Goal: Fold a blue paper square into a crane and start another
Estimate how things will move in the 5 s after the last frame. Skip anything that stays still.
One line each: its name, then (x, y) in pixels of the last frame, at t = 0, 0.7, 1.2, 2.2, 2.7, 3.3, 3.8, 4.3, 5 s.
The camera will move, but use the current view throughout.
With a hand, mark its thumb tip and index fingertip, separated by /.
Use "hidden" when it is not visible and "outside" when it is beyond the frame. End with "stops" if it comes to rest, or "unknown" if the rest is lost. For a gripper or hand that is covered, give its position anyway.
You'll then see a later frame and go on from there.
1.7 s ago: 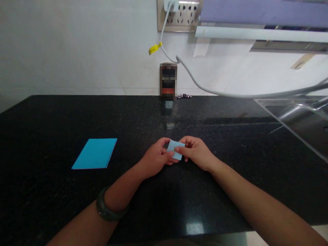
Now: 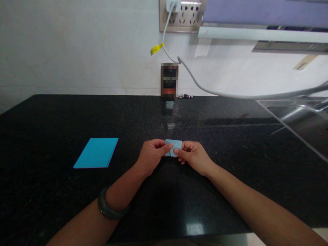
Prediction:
left hand: (174, 145)/(172, 147) (173, 144)/(171, 148) (173, 145)/(171, 150) (176, 148)/(173, 149) (161, 133)/(173, 148) (172, 142)/(169, 147) (166, 133)/(174, 143) (172, 141)/(174, 142) (172, 142)/(175, 143)
right hand: (172, 152)/(177, 155) (171, 152)/(174, 154) (170, 153)/(172, 155) (171, 153)/(174, 157) (171, 155)/(175, 160) (170, 153)/(175, 157) (183, 145)/(177, 144) (177, 145)/(179, 144) (181, 149)/(173, 145)

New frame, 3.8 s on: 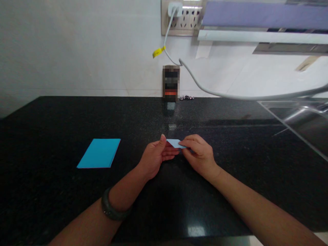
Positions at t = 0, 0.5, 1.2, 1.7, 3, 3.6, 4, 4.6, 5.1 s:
folded light blue origami paper: (175, 143) (175, 148) (174, 152) stops
left hand: (167, 135)/(175, 144) (174, 143)/(176, 143) (173, 144)/(176, 144) (174, 146)/(177, 146) (175, 144)/(175, 145) (174, 145)/(175, 146) (175, 145)/(175, 146) (176, 146)/(175, 147) (174, 142)/(175, 147)
right hand: (185, 146)/(178, 146) (178, 146)/(180, 145) (182, 150)/(174, 146) (185, 156)/(174, 152) (177, 150)/(180, 153) (177, 150)/(180, 154) (174, 152)/(180, 156) stops

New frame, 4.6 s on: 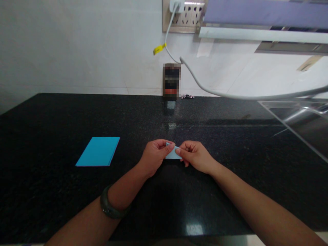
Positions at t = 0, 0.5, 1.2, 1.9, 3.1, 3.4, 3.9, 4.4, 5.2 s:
folded light blue origami paper: (173, 153) (173, 153) (174, 149) (172, 146) (175, 143) (175, 143) (175, 145) (179, 149) (177, 150)
left hand: (176, 145)/(175, 146) (174, 140)/(175, 145) (174, 142)/(173, 144) (171, 143)/(174, 143) (180, 149)/(182, 143) (179, 148)/(181, 143) (176, 150)/(181, 145) (174, 147)/(173, 141) (176, 144)/(181, 143)
right hand: (175, 150)/(181, 157) (175, 151)/(181, 157) (178, 143)/(179, 149) (177, 156)/(173, 154) (180, 146)/(179, 148) (180, 145)/(178, 149) (180, 144)/(180, 147) (175, 155)/(179, 152) (171, 153)/(172, 158)

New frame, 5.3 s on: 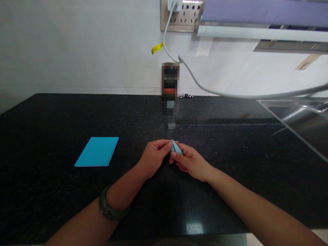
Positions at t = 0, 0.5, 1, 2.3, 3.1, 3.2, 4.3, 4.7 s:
folded light blue origami paper: (175, 150) (175, 153) (175, 150) (173, 150) (176, 161) (177, 164) (178, 152) (172, 144)
left hand: (174, 143)/(179, 142) (175, 144)/(179, 143) (174, 143)/(178, 143) (172, 139)/(178, 146) (179, 152)/(173, 134) (179, 155)/(177, 135) (180, 152)/(179, 160) (174, 143)/(174, 152)
right hand: (170, 153)/(171, 157) (173, 147)/(172, 159) (169, 153)/(172, 159) (168, 154)/(170, 159) (176, 145)/(177, 147) (175, 150)/(177, 153) (178, 141)/(181, 146) (173, 148)/(176, 149)

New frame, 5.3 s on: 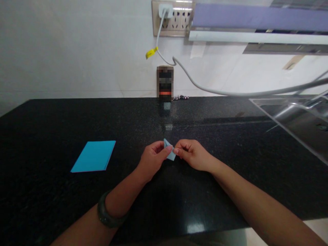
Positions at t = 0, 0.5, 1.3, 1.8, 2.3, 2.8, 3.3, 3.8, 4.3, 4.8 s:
folded light blue origami paper: (170, 150) (177, 148) (174, 154) (175, 154) (173, 152) (173, 152) (172, 155) (176, 150) (170, 152) (166, 157)
left hand: (173, 147)/(174, 148) (178, 154)/(176, 153) (175, 151)/(171, 147) (171, 145)/(173, 148) (172, 147)/(172, 148) (172, 148)/(171, 149) (173, 150)/(172, 153) (177, 154)/(178, 158) (169, 142)/(167, 149) (169, 141)/(167, 152)
right hand: (173, 152)/(177, 157) (172, 148)/(175, 146) (173, 148)/(173, 149) (178, 149)/(177, 149) (174, 147)/(173, 147) (172, 148)/(171, 148) (172, 150)/(175, 152) (172, 150)/(174, 151) (171, 151)/(175, 151) (172, 162)/(169, 157)

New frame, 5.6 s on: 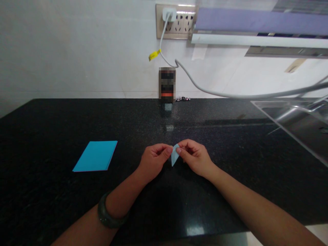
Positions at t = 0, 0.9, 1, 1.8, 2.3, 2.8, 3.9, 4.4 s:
folded light blue origami paper: (175, 154) (175, 154) (175, 154) (175, 158) (174, 156) (176, 155) (173, 158) (177, 147)
right hand: (177, 150)/(176, 150) (176, 151)/(175, 148) (176, 151)/(175, 148) (180, 152)/(176, 156) (175, 151)/(175, 150) (177, 148)/(176, 149) (174, 153)/(178, 158) (177, 150)/(179, 137)

